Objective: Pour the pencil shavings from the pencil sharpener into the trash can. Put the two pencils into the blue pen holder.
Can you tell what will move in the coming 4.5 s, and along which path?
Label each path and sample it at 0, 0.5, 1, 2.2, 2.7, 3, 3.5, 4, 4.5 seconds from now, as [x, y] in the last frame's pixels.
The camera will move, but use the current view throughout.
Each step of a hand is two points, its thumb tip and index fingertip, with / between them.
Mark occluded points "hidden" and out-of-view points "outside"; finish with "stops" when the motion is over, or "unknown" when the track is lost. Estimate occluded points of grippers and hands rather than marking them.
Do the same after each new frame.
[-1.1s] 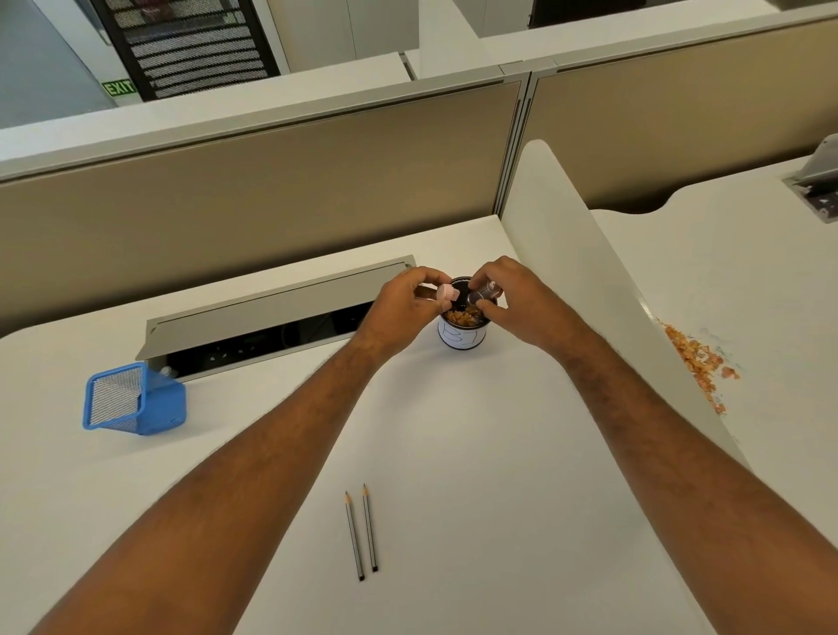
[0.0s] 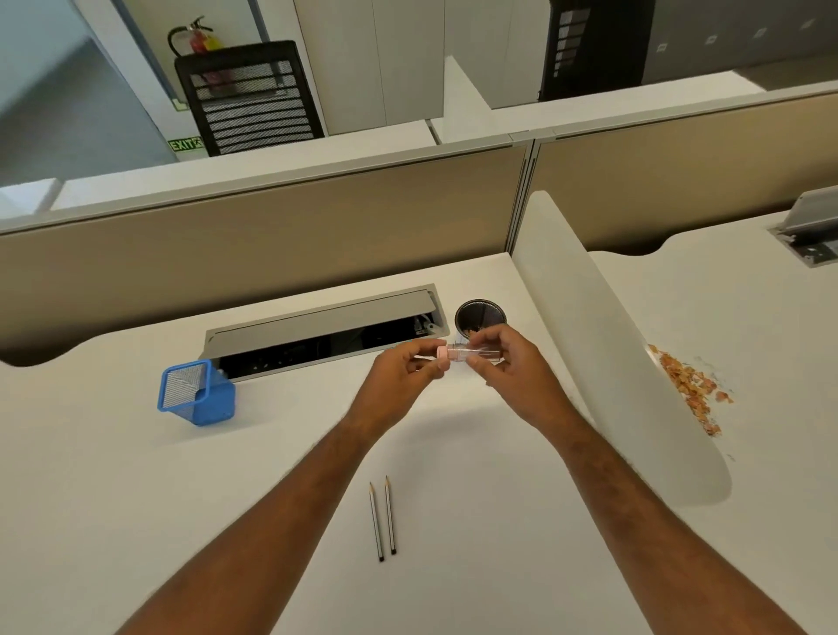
pink and clear pencil sharpener: [461, 354] [428, 421] [394, 494] [437, 485] stops
striped pencil with black end: [390, 516] [390, 516] [390, 516] [390, 516] [390, 516] [390, 516] [390, 516] [390, 516] [386, 488]
left hand: [444, 361]/[445, 343] [411, 431]/[412, 408] [375, 498]/[385, 487] [247, 612]/[238, 550] [252, 600]/[234, 551] [256, 613]/[231, 562] outside/[231, 566] [249, 633]/[227, 567] [255, 628]/[234, 572]
right hand: [470, 356]/[472, 342] [435, 430]/[432, 415] [397, 511]/[400, 489] [432, 499]/[449, 501] [435, 541]/[462, 514] [414, 575]/[460, 505] [412, 569]/[439, 505] [393, 544]/[420, 547] [403, 519]/[414, 528]

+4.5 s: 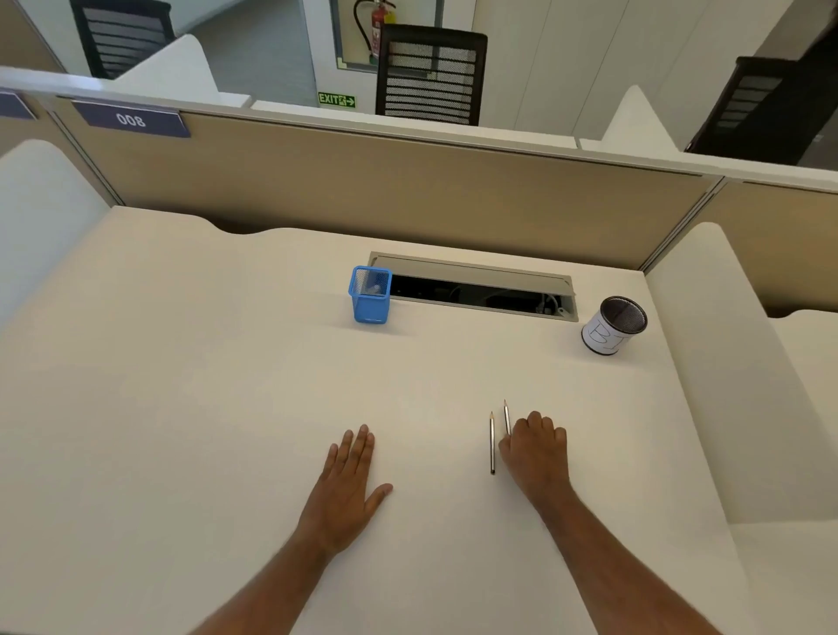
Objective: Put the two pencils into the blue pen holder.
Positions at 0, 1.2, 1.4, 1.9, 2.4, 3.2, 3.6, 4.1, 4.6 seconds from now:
striped pencil with black end: [507, 420] [377, 272] [367, 279] [363, 284] stops
striped pencil with black end: [492, 443] [492, 443] [492, 443] [492, 443] [492, 443] [496, 447] [460, 368] [390, 269] [368, 284]
left hand: [389, 481]/[369, 439] [379, 411]/[365, 377] [378, 411]/[365, 376] [379, 410]/[366, 375] [378, 412]/[366, 377] [390, 417]/[364, 385] stops
right hand: [516, 449]/[524, 459] [379, 261]/[383, 256] [367, 269]/[368, 270] [366, 289]/[364, 284] [440, 317]/[445, 319] [494, 430]/[503, 440] [464, 361]/[469, 360] [396, 262]/[398, 263] [373, 283]/[378, 283]

